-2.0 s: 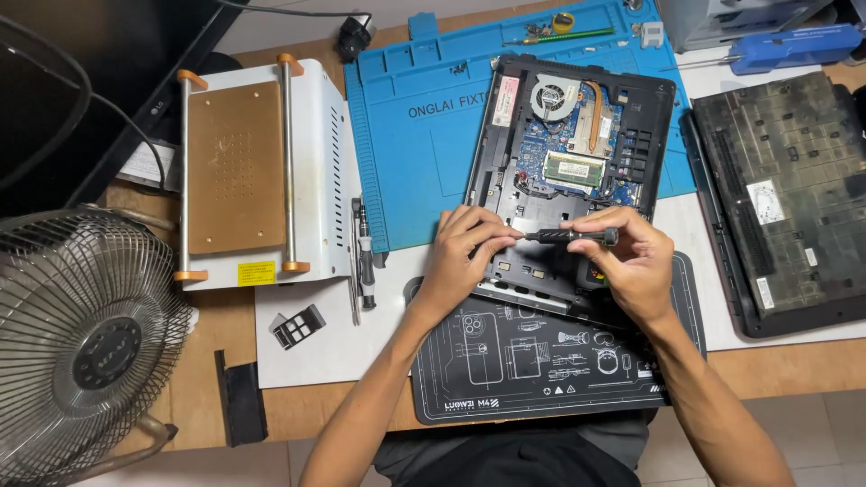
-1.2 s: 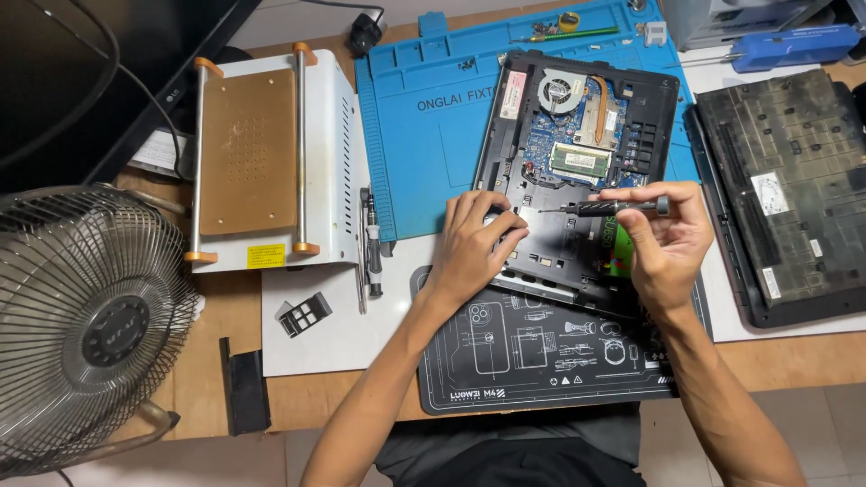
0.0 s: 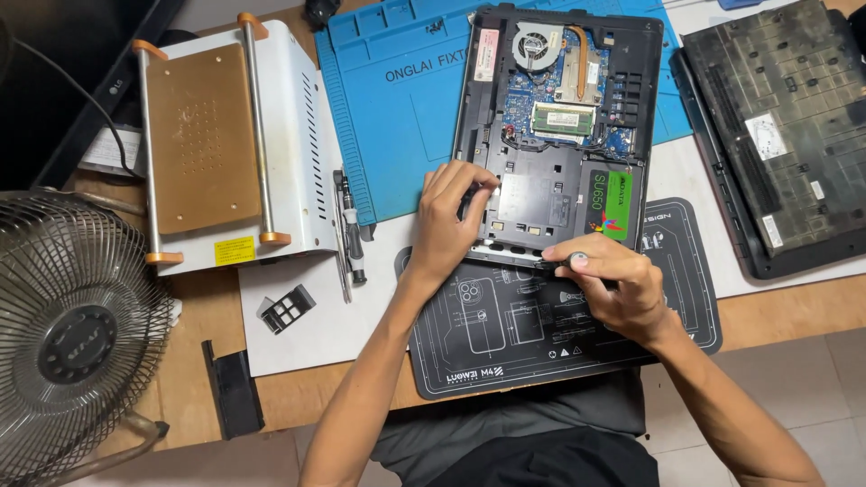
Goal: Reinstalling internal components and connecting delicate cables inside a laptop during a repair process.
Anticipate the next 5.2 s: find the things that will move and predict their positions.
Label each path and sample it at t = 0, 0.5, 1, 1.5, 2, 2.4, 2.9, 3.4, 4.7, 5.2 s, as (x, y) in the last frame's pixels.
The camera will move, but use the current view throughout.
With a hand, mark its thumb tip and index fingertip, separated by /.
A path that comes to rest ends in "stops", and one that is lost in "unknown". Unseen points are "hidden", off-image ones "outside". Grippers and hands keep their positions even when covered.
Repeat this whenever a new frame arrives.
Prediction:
black precision screwdriver with silver cap: (574, 262) (560, 267) (556, 265) (558, 266) (543, 263) (554, 264) (548, 180) (558, 185) (560, 191) (542, 203)
left hand: (490, 187)/(497, 188) (492, 190)/(499, 189) (493, 192)/(501, 191) (492, 193)/(500, 191) (489, 191)/(498, 189) (494, 194)/(499, 188) (495, 195)/(493, 179) (496, 198)/(493, 181) (502, 216)/(496, 188) (466, 180)/(476, 173)
right hand: (555, 264)/(573, 262) (549, 270)/(572, 266) (551, 271)/(573, 265) (551, 270)/(577, 266) (535, 277)/(547, 265) (538, 272)/(546, 241) (529, 192)/(544, 170) (543, 193)/(562, 174) (546, 202)/(616, 174) (534, 217)/(593, 192)

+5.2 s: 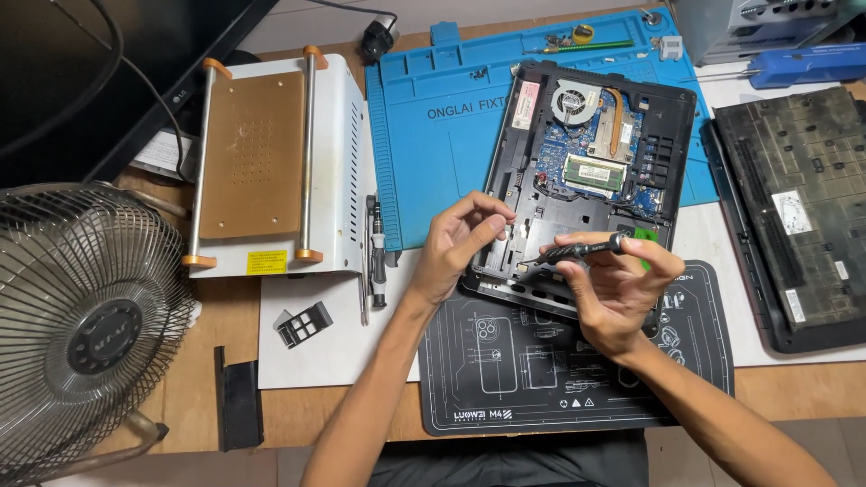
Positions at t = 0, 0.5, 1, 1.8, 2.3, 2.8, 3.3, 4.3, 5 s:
black precision screwdriver with silver cap: (574, 252) (563, 258) (546, 260) (518, 287) (519, 291) (518, 303) (519, 299) (515, 294) (512, 298)
right hand: (563, 264)/(627, 248) (554, 270)/(611, 246) (532, 278)/(574, 248) (510, 302)/(524, 286) (504, 313)/(519, 296) (508, 314)/(523, 306) (510, 307)/(524, 299) (509, 306)/(516, 295) (504, 307)/(512, 296)

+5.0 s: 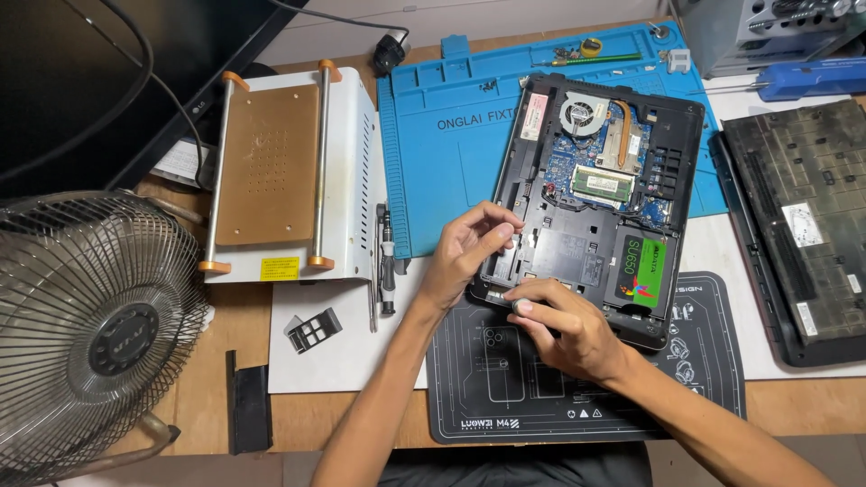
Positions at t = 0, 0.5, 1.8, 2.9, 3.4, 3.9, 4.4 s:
black precision screwdriver with silver cap: (520, 304) (516, 310) (518, 314) (516, 323) (513, 324) (514, 315) (517, 310)
right hand: (511, 314)/(519, 303) (507, 318)/(513, 311) (514, 322)/(517, 320) (506, 321)/(501, 308) (509, 322)/(501, 308) (511, 317)/(505, 299) (511, 314)/(505, 298)

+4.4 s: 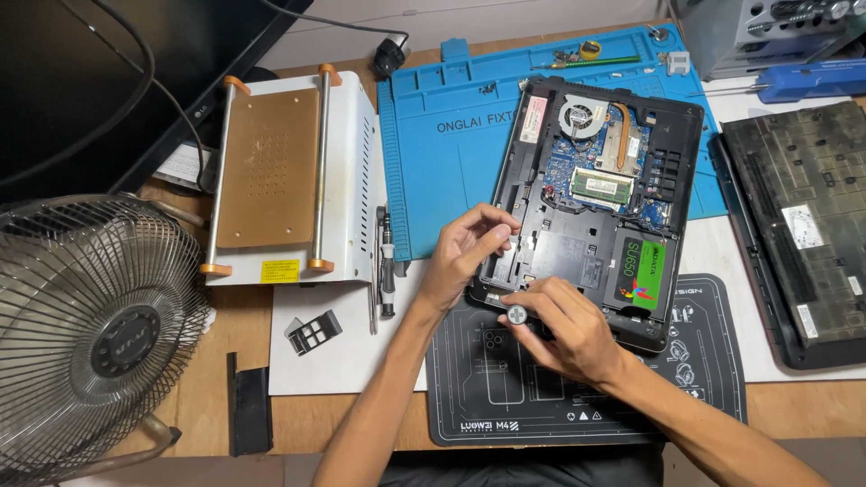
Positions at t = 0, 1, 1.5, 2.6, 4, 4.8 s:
black precision screwdriver with silver cap: (517, 313) (517, 318) (646, 200) (713, 180) (766, 192) (731, 182)
black laptop with exposed internals: (593, 208) (593, 208) (593, 208) (602, 221) (573, 210) (548, 182)
left hand: (508, 227)/(516, 223) (507, 225)/(515, 223) (490, 211)/(499, 215) (518, 197)/(493, 188) (561, 282)/(520, 285) (575, 250)/(539, 266)
right hand: (511, 316)/(505, 301) (509, 317)/(504, 304) (637, 216)/(632, 222) (705, 189)/(697, 209) (783, 180)/(763, 186) (751, 171)/(712, 190)

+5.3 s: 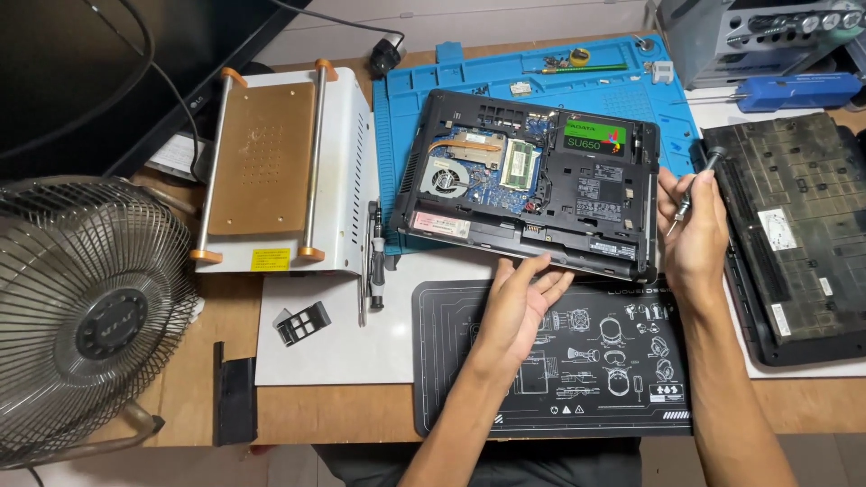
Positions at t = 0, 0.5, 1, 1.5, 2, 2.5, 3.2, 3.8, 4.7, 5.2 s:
black precision screwdriver with silver cap: (691, 192) (693, 179) (589, 204) (307, 339) (247, 378) (255, 366) (534, 251) (664, 283) (698, 235) (679, 221)
black plastic optical drive bay filler: (235, 396) (235, 396) (235, 396) (235, 396) (235, 396) (231, 402) (477, 313) (603, 279) (660, 214) (641, 215)
left hand: (546, 258)/(499, 259) (531, 271)/(518, 282) (494, 277)/(509, 289) (271, 383)/(268, 369) (250, 410)/(195, 392) (254, 423)/(174, 407) (464, 346)/(476, 278) (569, 294)/(641, 257) (466, 137)/(447, 107) (461, 136)/(442, 107)
right hand: (710, 175)/(679, 192) (693, 184)/(671, 196) (587, 223)/(582, 201) (314, 351)/(306, 334) (241, 389)/(253, 370) (256, 379)/(256, 368) (497, 263)/(491, 262) (619, 287)/(621, 266) (666, 229)/(682, 257) (646, 209)/(664, 238)

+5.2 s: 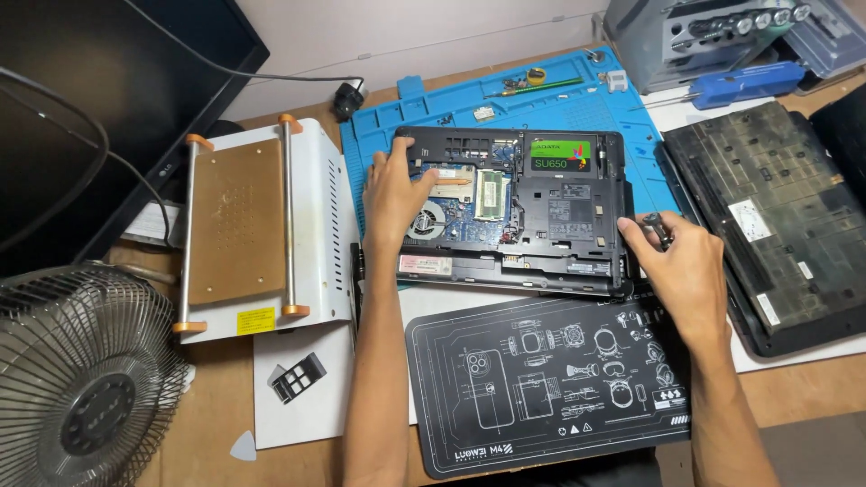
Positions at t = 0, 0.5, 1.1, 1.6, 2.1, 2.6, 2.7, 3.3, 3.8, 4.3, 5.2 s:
black precision screwdriver with silver cap: (656, 230) (648, 236) (647, 237) (644, 242) (646, 241) (643, 240) (645, 241) (644, 239) (648, 220) (652, 216) (641, 213)
left hand: (433, 171)/(411, 145) (427, 167)/(413, 142) (422, 163)/(413, 142) (423, 163)/(413, 144) (422, 163)/(413, 144) (422, 163)/(413, 143) (422, 163)/(413, 143) (422, 163)/(413, 143) (423, 163)/(413, 145) (429, 158)/(416, 133) (424, 148)/(416, 129)
right hand: (623, 222)/(645, 247) (623, 221)/(630, 222) (627, 220)/(632, 219) (627, 221)/(631, 225) (629, 221)/(631, 222) (628, 223)/(632, 220) (628, 223)/(632, 221) (629, 221)/(633, 223) (640, 215)/(659, 184) (643, 220)/(642, 198) (649, 212)/(640, 196)

